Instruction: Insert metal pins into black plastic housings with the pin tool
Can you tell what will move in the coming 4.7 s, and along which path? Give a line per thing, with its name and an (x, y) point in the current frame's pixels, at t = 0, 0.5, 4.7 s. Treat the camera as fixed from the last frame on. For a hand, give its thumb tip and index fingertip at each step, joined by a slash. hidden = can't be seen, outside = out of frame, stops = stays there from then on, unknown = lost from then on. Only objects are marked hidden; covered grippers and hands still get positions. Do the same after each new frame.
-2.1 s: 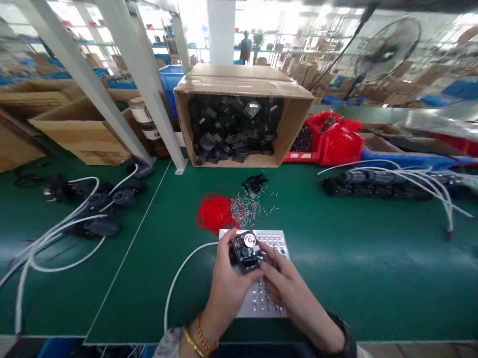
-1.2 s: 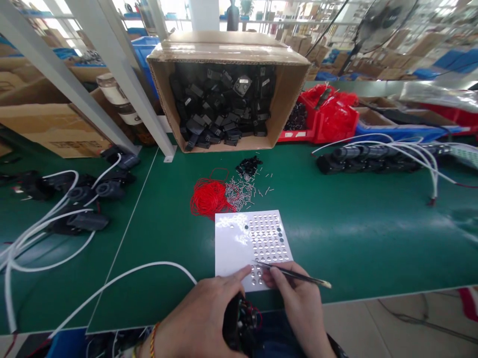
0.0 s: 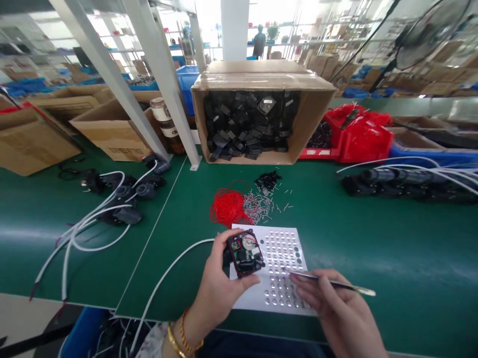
black pump housing with white cable: (245, 253) (260, 256) hidden
metal tweezers: (332, 283) (306, 259) (278, 114)
left hand: (259, 274)/(238, 233) (269, 282)/(256, 238) unknown
right hand: (317, 275)/(310, 276) (295, 255)/(293, 259) (269, 119)/(272, 119)

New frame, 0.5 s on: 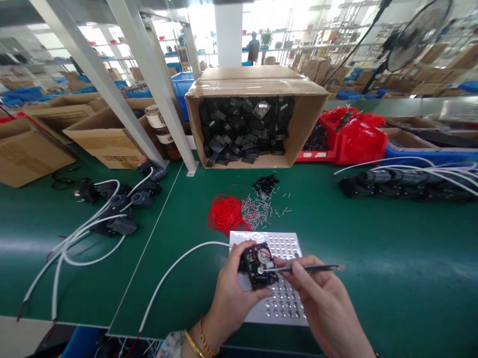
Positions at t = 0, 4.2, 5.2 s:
metal tweezers: (306, 268) (273, 118) hidden
right hand: (295, 264)/(293, 268) (265, 123)/(267, 124) (257, 140)/(259, 124)

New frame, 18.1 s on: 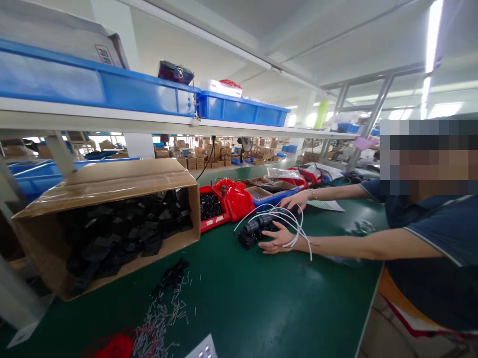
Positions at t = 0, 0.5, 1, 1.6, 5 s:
black pump housing with white cable: hidden hidden (252, 301) (251, 280) hidden
right hand: (268, 232)/(259, 238) (252, 231)/(252, 238) (225, 323)/(225, 295) (240, 308)/(235, 275) unknown

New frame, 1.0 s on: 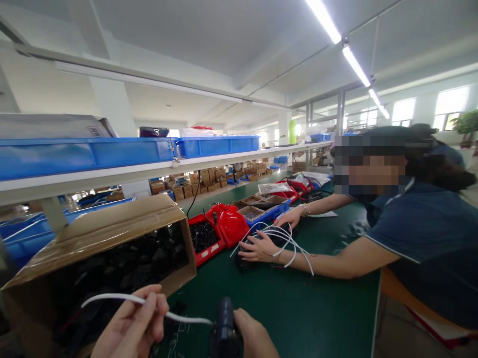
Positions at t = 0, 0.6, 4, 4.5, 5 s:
black pump housing with white cable: (226, 328) (232, 308) hidden hidden (246, 285)
left hand: (162, 296)/(157, 287) (115, 286)/(127, 271) unknown
right hand: outside/(222, 333) (241, 347)/(233, 308) unknown

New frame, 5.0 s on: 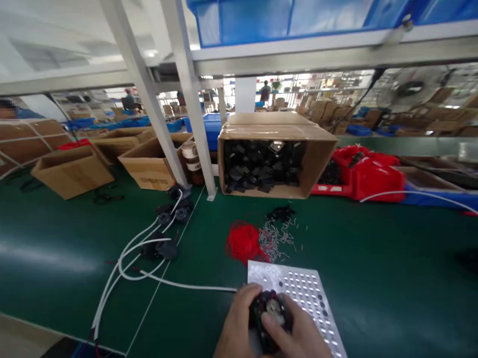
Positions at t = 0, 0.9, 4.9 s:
left hand: (276, 350)/(260, 291) (285, 343)/(268, 289) unknown
right hand: (262, 309)/(263, 310) (289, 334)/(287, 309) unknown

